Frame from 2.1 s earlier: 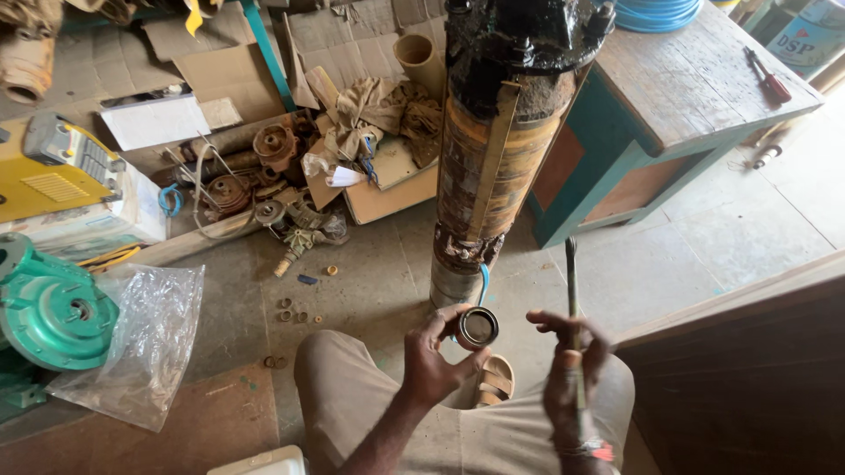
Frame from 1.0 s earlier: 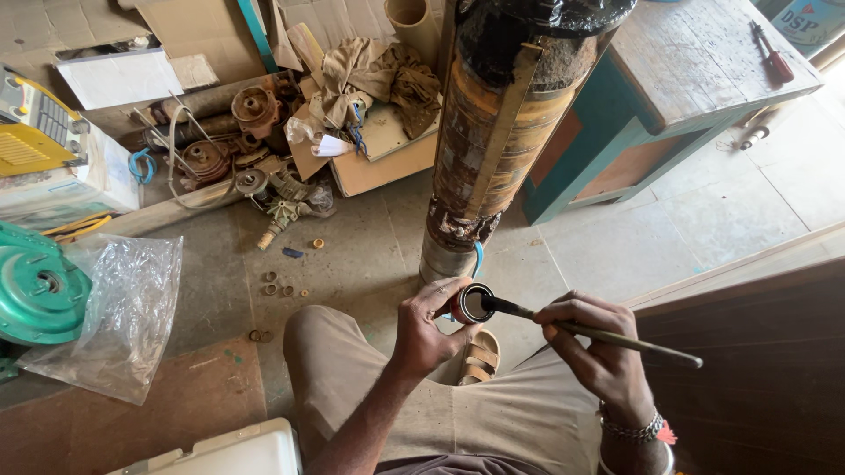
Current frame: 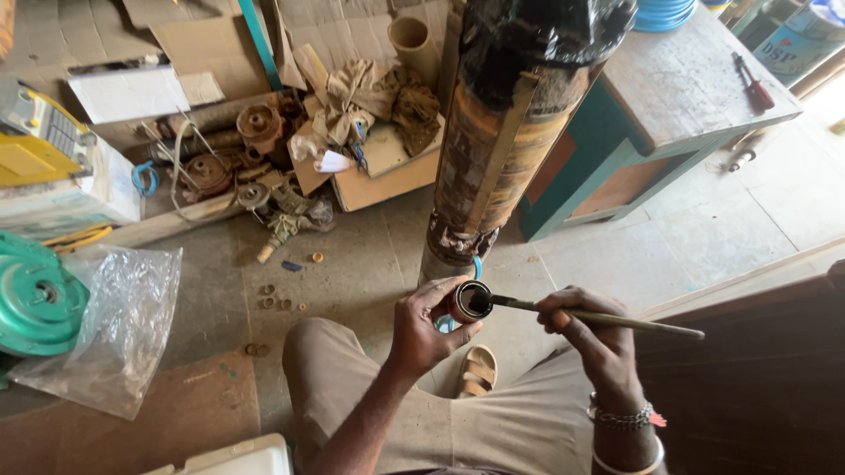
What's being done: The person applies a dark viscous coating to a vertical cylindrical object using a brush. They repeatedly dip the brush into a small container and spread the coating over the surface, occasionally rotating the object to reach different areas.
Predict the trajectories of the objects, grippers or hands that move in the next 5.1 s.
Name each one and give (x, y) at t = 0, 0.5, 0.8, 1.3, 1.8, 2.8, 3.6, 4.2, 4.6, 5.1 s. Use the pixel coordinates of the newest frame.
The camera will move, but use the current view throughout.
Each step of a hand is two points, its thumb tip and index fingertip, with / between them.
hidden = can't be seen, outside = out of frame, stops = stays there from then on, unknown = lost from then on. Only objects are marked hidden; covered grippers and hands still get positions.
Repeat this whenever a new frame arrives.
small red tin of black paint: (470, 302) (477, 267) (486, 234) (479, 222) (467, 226) (455, 233) (452, 238) (451, 246) stops
long green-handled paintbrush: (588, 317) (586, 277) (637, 220) (626, 176) (639, 163) (662, 140) (682, 162) (666, 201) (667, 189) (654, 215)
left hand: (479, 323)/(466, 275) (490, 292)/(474, 238) (500, 259)/(479, 202) (491, 248)/(472, 191) (479, 252)/(457, 196) (468, 256)/(448, 202) (464, 264)/(444, 209) (463, 270)/(445, 217) stops
right hand: (560, 314)/(548, 306) (592, 267)/(565, 265) (643, 215)/(623, 207) (620, 141)/(617, 137) (609, 135)/(603, 128) (627, 116)/(613, 118) (658, 134)/(645, 131) (628, 147)/(625, 148) (630, 160)/(627, 154) (605, 172)/(610, 166)

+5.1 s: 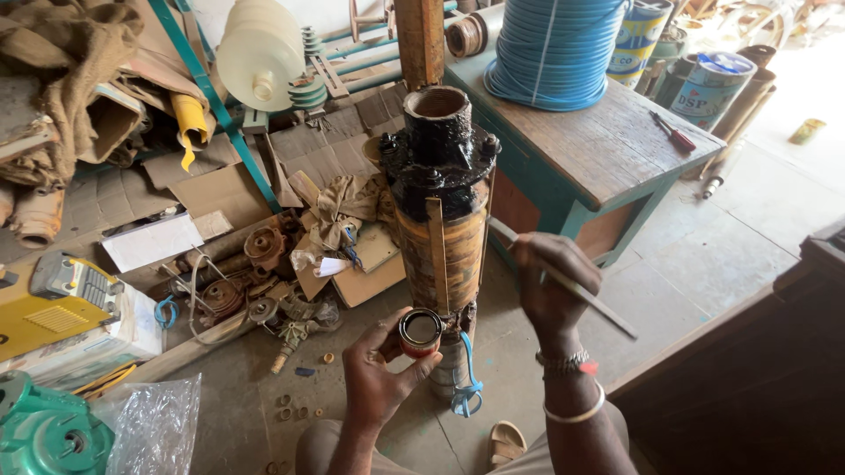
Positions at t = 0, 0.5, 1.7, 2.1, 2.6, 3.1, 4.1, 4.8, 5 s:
long green-handled paintbrush: (558, 276) (540, 288) (524, 290) (556, 266) (562, 262) (563, 263) (554, 261) (539, 284) (552, 255)
right hand: (513, 249)/(514, 244) (501, 262)/(501, 253) (502, 258)/(503, 250) (521, 247)/(523, 240) (527, 246)/(529, 238) (528, 246)/(530, 240) (519, 248)/(520, 241) (518, 249)/(520, 242) (526, 237)/(529, 227)

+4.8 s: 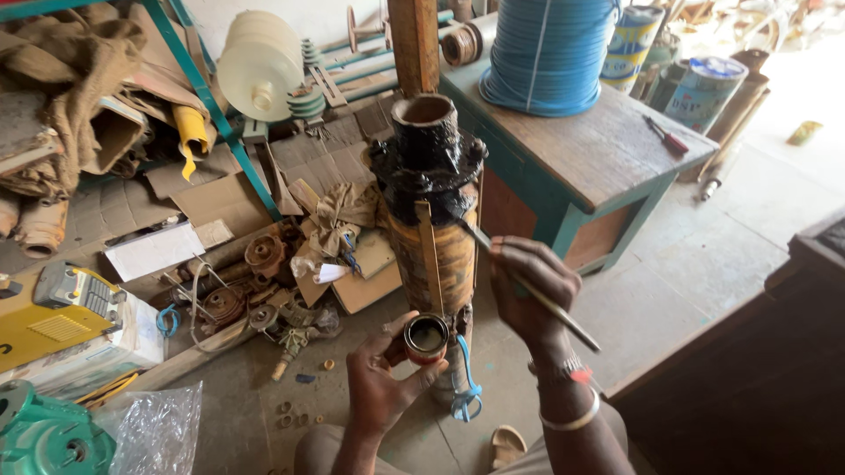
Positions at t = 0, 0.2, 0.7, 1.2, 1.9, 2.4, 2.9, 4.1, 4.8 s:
small red tin of black paint: (425, 339) (424, 342) (419, 360) (414, 359) (389, 360) (392, 358) (395, 361) (392, 362) (407, 367)
long green-handled paintbrush: (528, 285) (541, 256) (539, 237) (495, 247) (491, 236) (499, 239) (510, 246) (517, 239) (560, 238)
left hand: (440, 362)/(416, 314) (440, 364)/(414, 316) (437, 382)/(408, 334) (433, 379)/(399, 332) (410, 376)/(373, 333) (415, 375)/(377, 332) (416, 378)/(378, 332) (415, 382)/(375, 334) (428, 386)/(392, 338)
right hand: (507, 250)/(509, 244) (515, 239)/(518, 229) (521, 229)/(519, 217) (493, 257)/(493, 244) (502, 248)/(486, 237) (502, 240)/(485, 228) (492, 242)/(491, 231) (520, 229)/(519, 217) (530, 214)/(526, 213)

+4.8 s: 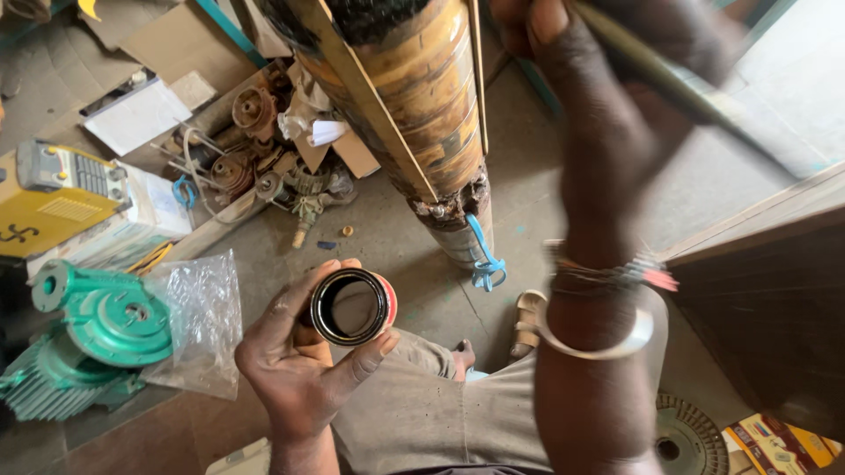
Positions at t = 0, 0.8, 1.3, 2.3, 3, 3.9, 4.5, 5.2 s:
small red tin of black paint: (353, 306) (391, 291) (419, 303) (401, 295) (375, 290) (366, 291) stops
long green-handled paintbrush: (647, 63) (668, 270) (520, 245) (597, 273) (637, 37) (690, 21) (661, 42) (650, 87)
left hand: (386, 332)/(328, 263) (412, 324)/(374, 256) (439, 328)/(411, 269) (420, 322)/(391, 260) (400, 319)/(368, 256) (393, 321)/(363, 259) stops
right hand: (576, 2)/(567, 0) (622, 266)/(607, 233) (446, 267)/(468, 269) (537, 280)/(526, 259) (607, 7)/outside outside outside (603, 43)/(586, 37)

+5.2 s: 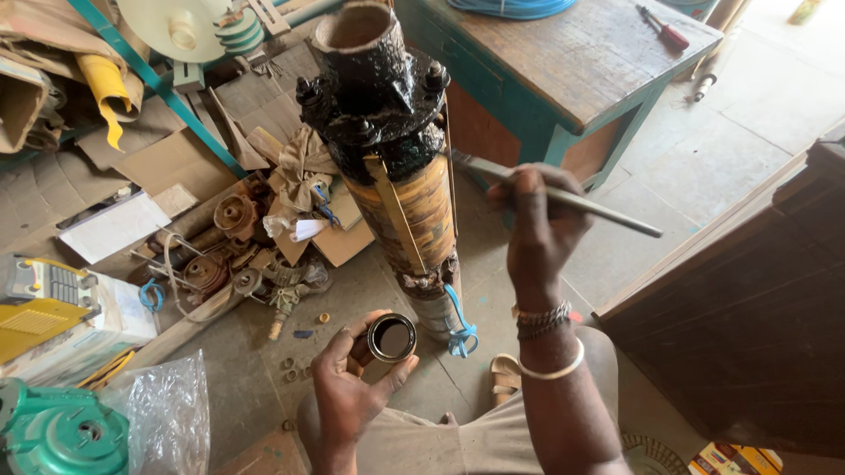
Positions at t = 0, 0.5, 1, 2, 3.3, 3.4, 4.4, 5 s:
long green-handled paintbrush: (552, 194) (551, 198) (548, 194) (542, 169) (508, 242) (529, 219) (495, 202) (491, 198)
right hand: (525, 174)/(516, 171) (523, 180)/(516, 176) (524, 179)/(517, 175) (506, 150)/(502, 141) (478, 199)/(474, 189) (491, 186)/(487, 176) (459, 152)/(466, 150) (459, 161)/(466, 156)

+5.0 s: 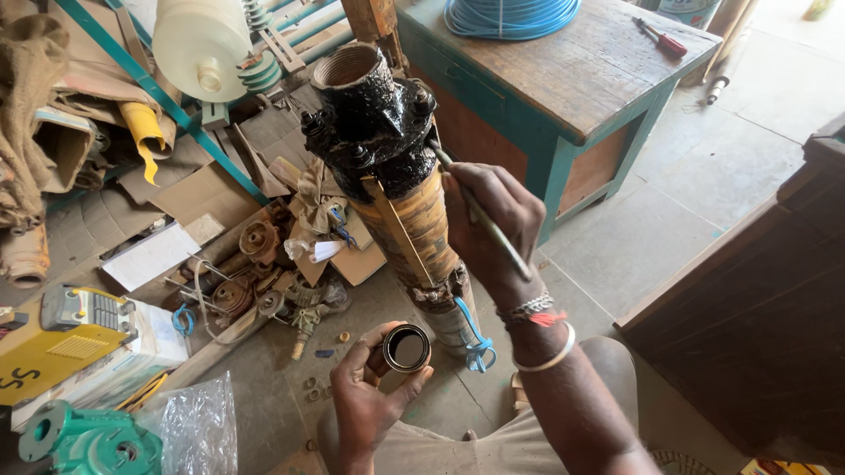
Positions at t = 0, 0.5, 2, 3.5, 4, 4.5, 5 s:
long green-handled paintbrush: (478, 208) (497, 210) (515, 246) (512, 243) (511, 246) (510, 232) (497, 236)
right hand: (446, 176)/(453, 171) (460, 180)/(467, 173) (465, 202)/(466, 201) (471, 223)/(472, 221) (467, 225)/(467, 221) (465, 215)/(466, 211) (450, 201)/(454, 202)

